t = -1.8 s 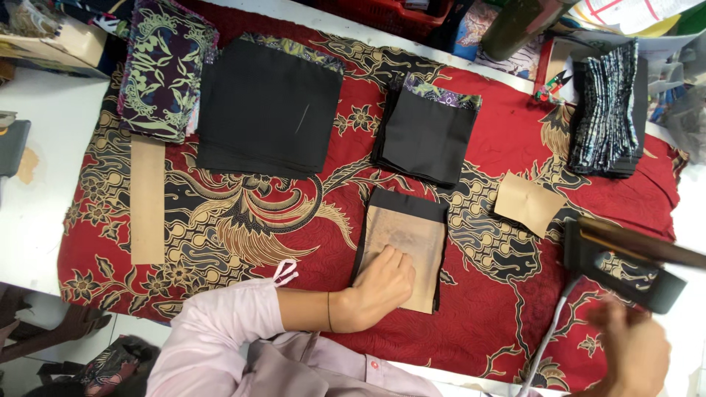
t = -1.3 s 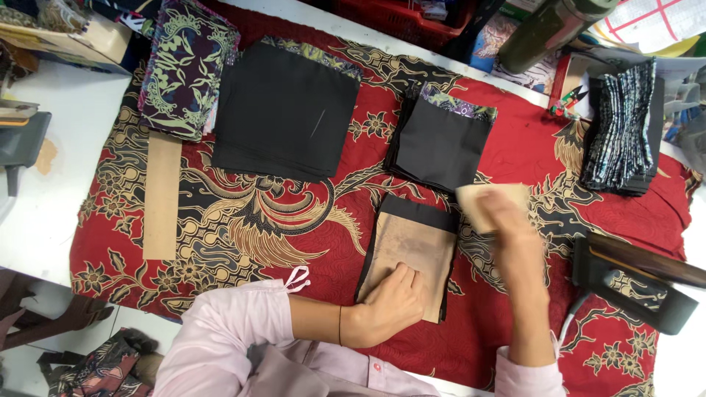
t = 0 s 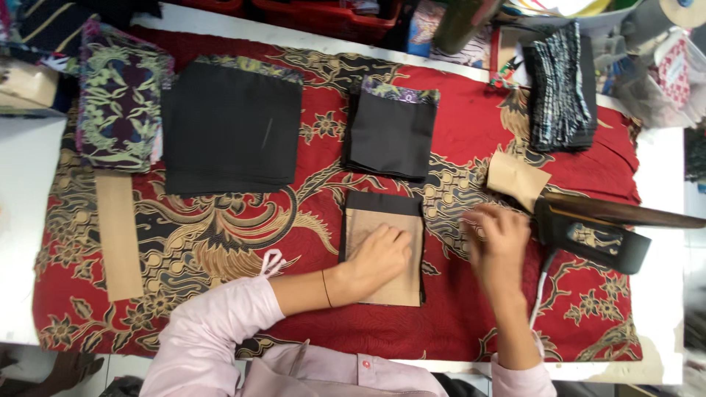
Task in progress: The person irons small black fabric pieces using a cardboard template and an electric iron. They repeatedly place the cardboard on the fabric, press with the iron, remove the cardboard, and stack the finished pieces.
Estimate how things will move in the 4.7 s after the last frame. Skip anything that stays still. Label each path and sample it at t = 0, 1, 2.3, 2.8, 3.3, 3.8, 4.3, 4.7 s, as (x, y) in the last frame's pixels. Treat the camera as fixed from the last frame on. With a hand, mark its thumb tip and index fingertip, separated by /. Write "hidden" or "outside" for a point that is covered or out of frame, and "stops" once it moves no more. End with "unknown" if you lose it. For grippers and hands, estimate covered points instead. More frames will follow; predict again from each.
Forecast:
electric iron: (601, 229) (601, 229) (605, 231) (472, 250) (473, 254) (466, 246) stops
black fabric pocket piece with patterned trim: (384, 204) (388, 206) (385, 219) (378, 218) (375, 221) (347, 214) (341, 204) (331, 201)
left hand: (398, 259)/(400, 252) (404, 260)/(416, 243) (400, 259)/(414, 239) (403, 262)/(414, 242) (339, 244)/(339, 236) (341, 240)/(339, 218) stops
right hand: (467, 229)/(467, 212) (432, 213)/(435, 206) (587, 237)/(619, 240) (450, 243)/(482, 241) (417, 247)/(435, 222) (359, 235)/(360, 214) (363, 208)/(361, 196) (348, 203)/(355, 196)

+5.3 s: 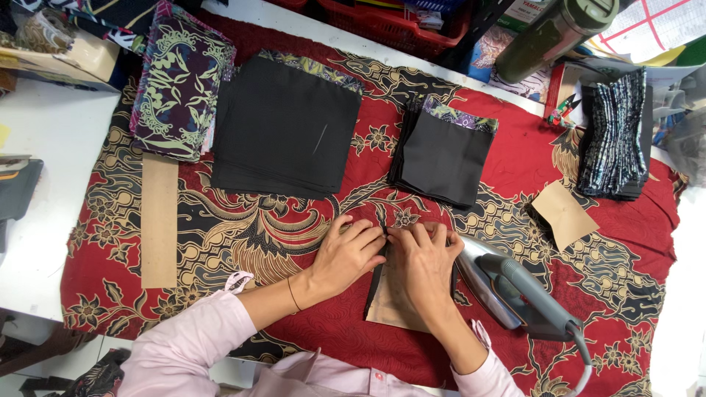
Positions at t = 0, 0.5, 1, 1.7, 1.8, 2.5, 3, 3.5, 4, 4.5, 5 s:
electric iron: (513, 287) (513, 287) (506, 283) (461, 244) (460, 242) (453, 242) (482, 280) (680, 294) (674, 296) stops
small cardboard piece: (564, 215) (564, 215) (564, 215) (564, 215) (564, 215) (564, 215) (564, 215) (564, 215) (572, 208) (446, 244) (438, 256)
black fabric pocket piece with patterned trim: (389, 232) (398, 237) (413, 241) stops
left hand: (382, 260)/(383, 240) (382, 261)/(380, 242) (383, 261)/(385, 236) (382, 263)/(381, 245) (381, 263)/(382, 246) (384, 266)/(376, 260) (381, 270)/(381, 263) (381, 273)/(382, 269) (377, 284)/(385, 270) (374, 284)/(383, 271) (376, 286)/(377, 268)
right hand: (394, 242)/(392, 229) (395, 258)/(390, 236) (483, 270)/(523, 265) (421, 243)/(457, 235) (421, 243)/(456, 233) (411, 255)/(443, 243) (439, 281)/(462, 260) (678, 299)/(670, 297) (561, 221)/(564, 193) (440, 269)/(431, 232) (445, 284)/(422, 245)

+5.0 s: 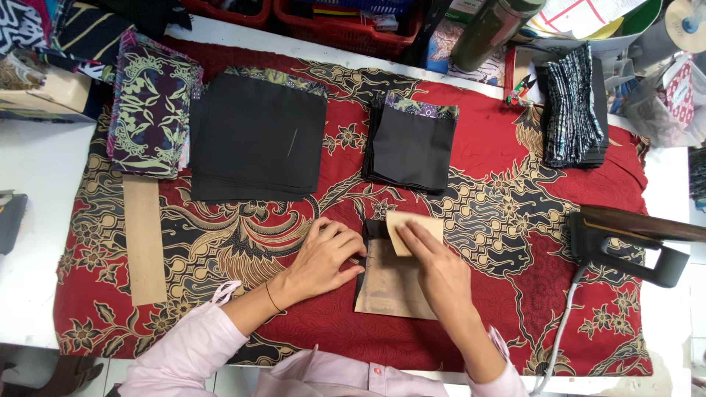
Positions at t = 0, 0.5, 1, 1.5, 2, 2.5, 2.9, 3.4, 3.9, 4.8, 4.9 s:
large square cardboard template: (397, 278) (397, 278) (397, 278) (401, 276) (525, 208) (520, 193) stops
small cardboard piece: (415, 234) (389, 245) (563, 242) stops
black fabric pocket piece with patterned trim: (376, 229) (376, 229) (376, 229) (376, 229) (376, 229) (397, 267) (396, 266) (419, 221) (407, 134) (414, 133) (413, 131)
left hand: (360, 271)/(358, 254) (360, 271)/(355, 231) (350, 254)/(373, 232) (356, 248)/(368, 233) (356, 280)/(356, 271) (348, 300)/(358, 294) (360, 299)/(362, 293) (390, 195)/(385, 194) (378, 88)/(371, 90) (394, 145)/(395, 142) (387, 159)/(389, 153)
right hand: (427, 261)/(400, 226) (389, 267)/(371, 238) (431, 302)/(432, 278) (430, 320)/(425, 305) (528, 274)/(533, 259) (439, 310)/(438, 297) (420, 329)/(435, 299) (481, 221)/(474, 216) (448, 104)/(452, 104) (442, 161)/(447, 153) (442, 172)/(444, 163)

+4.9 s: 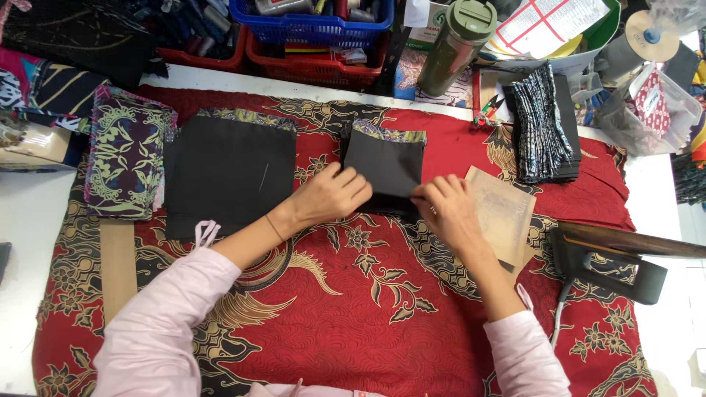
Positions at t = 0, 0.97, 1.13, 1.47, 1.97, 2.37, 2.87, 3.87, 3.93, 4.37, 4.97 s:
stack of small black fabric pockets: (383, 185) (383, 185) (383, 185) (383, 185) (381, 173) (390, 173) (378, 305) (376, 317) (376, 317) (374, 317) (376, 322)
left hand: (359, 191)/(360, 185) (385, 175)/(387, 136) (386, 192)/(374, 139) (373, 172)/(361, 131) (364, 149)/(339, 122) (362, 163)/(352, 121) (334, 335)/(350, 330) (317, 310)/(336, 297) (311, 323)/(330, 310) (319, 342)/(339, 331) (339, 371)/(353, 347)
right hand: (416, 200)/(416, 192) (411, 145)/(431, 154) (412, 145)/(426, 151) (411, 149)/(429, 150) (404, 159)/(423, 163) (422, 168)/(428, 158) (413, 340)/(412, 329) (444, 317)/(438, 297) (437, 328)/(434, 310) (424, 363)/(410, 335) (412, 381)/(406, 337)

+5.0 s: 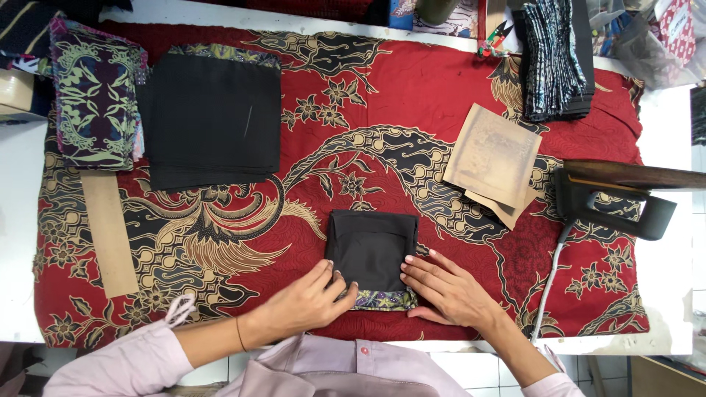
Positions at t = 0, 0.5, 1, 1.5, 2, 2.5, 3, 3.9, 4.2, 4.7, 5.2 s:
stack of small black fabric pockets: (372, 259) (374, 257) (376, 254) (377, 235) (378, 245) (376, 228) (365, 233) (378, 231) (307, 233) outside outside
left hand: (335, 304)/(349, 283) (345, 301)/(355, 273) (340, 282)/(356, 266) (345, 278)/(328, 210) (338, 272)/(325, 228) (337, 230)/(318, 191) (346, 230)/(331, 194) (373, 247)/(380, 211) (297, 250)/(304, 219) outside outside
right hand: (407, 314)/(403, 273) (405, 309)/(403, 271) (400, 306)/(404, 269) (421, 258)/(423, 246) (407, 273)/(421, 251) (412, 234)/(435, 210) (381, 236)/(377, 216) (379, 247)/(389, 213) (405, 228)/(411, 188) (420, 203)/(427, 181) (434, 210)/(445, 188)

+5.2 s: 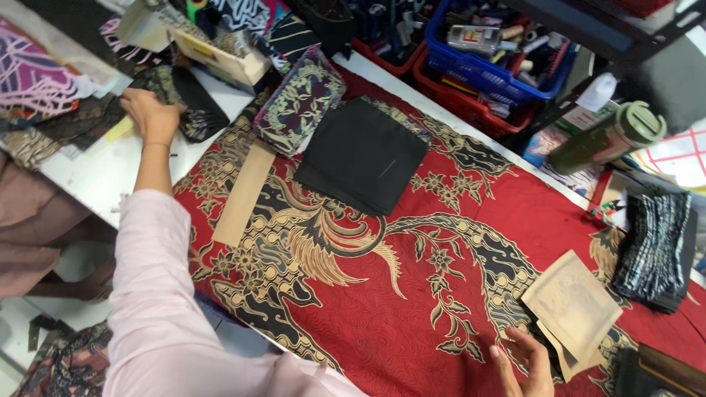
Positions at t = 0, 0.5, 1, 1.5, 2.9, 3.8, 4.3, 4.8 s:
electric iron: (662, 375) (662, 375) outside outside outside outside stops
large square cardboard template: (571, 305) (571, 305) (571, 305) (571, 305) (571, 305) (565, 313) (438, 307) (440, 308)
stack of small black fabric pockets: (182, 103) (200, 122) (200, 122) (200, 122) hidden hidden hidden hidden
black fabric piece with chalk mark: (364, 156) (364, 156) (393, 179) (494, 348) (549, 280) (452, 300) stops
left hand: (182, 103)/(145, 89) (404, 134)/(416, 122) (432, 161)/(434, 161) (496, 303)/(503, 298) (532, 272)/(545, 264) (445, 352)/(446, 338) (408, 310)/(432, 257) (400, 323)/(426, 259)
right hand: (496, 350)/(515, 336) (522, 373)/(532, 364) outside outside outside (570, 387)/(580, 359) (447, 363)/(452, 336) (458, 361)/(463, 339)

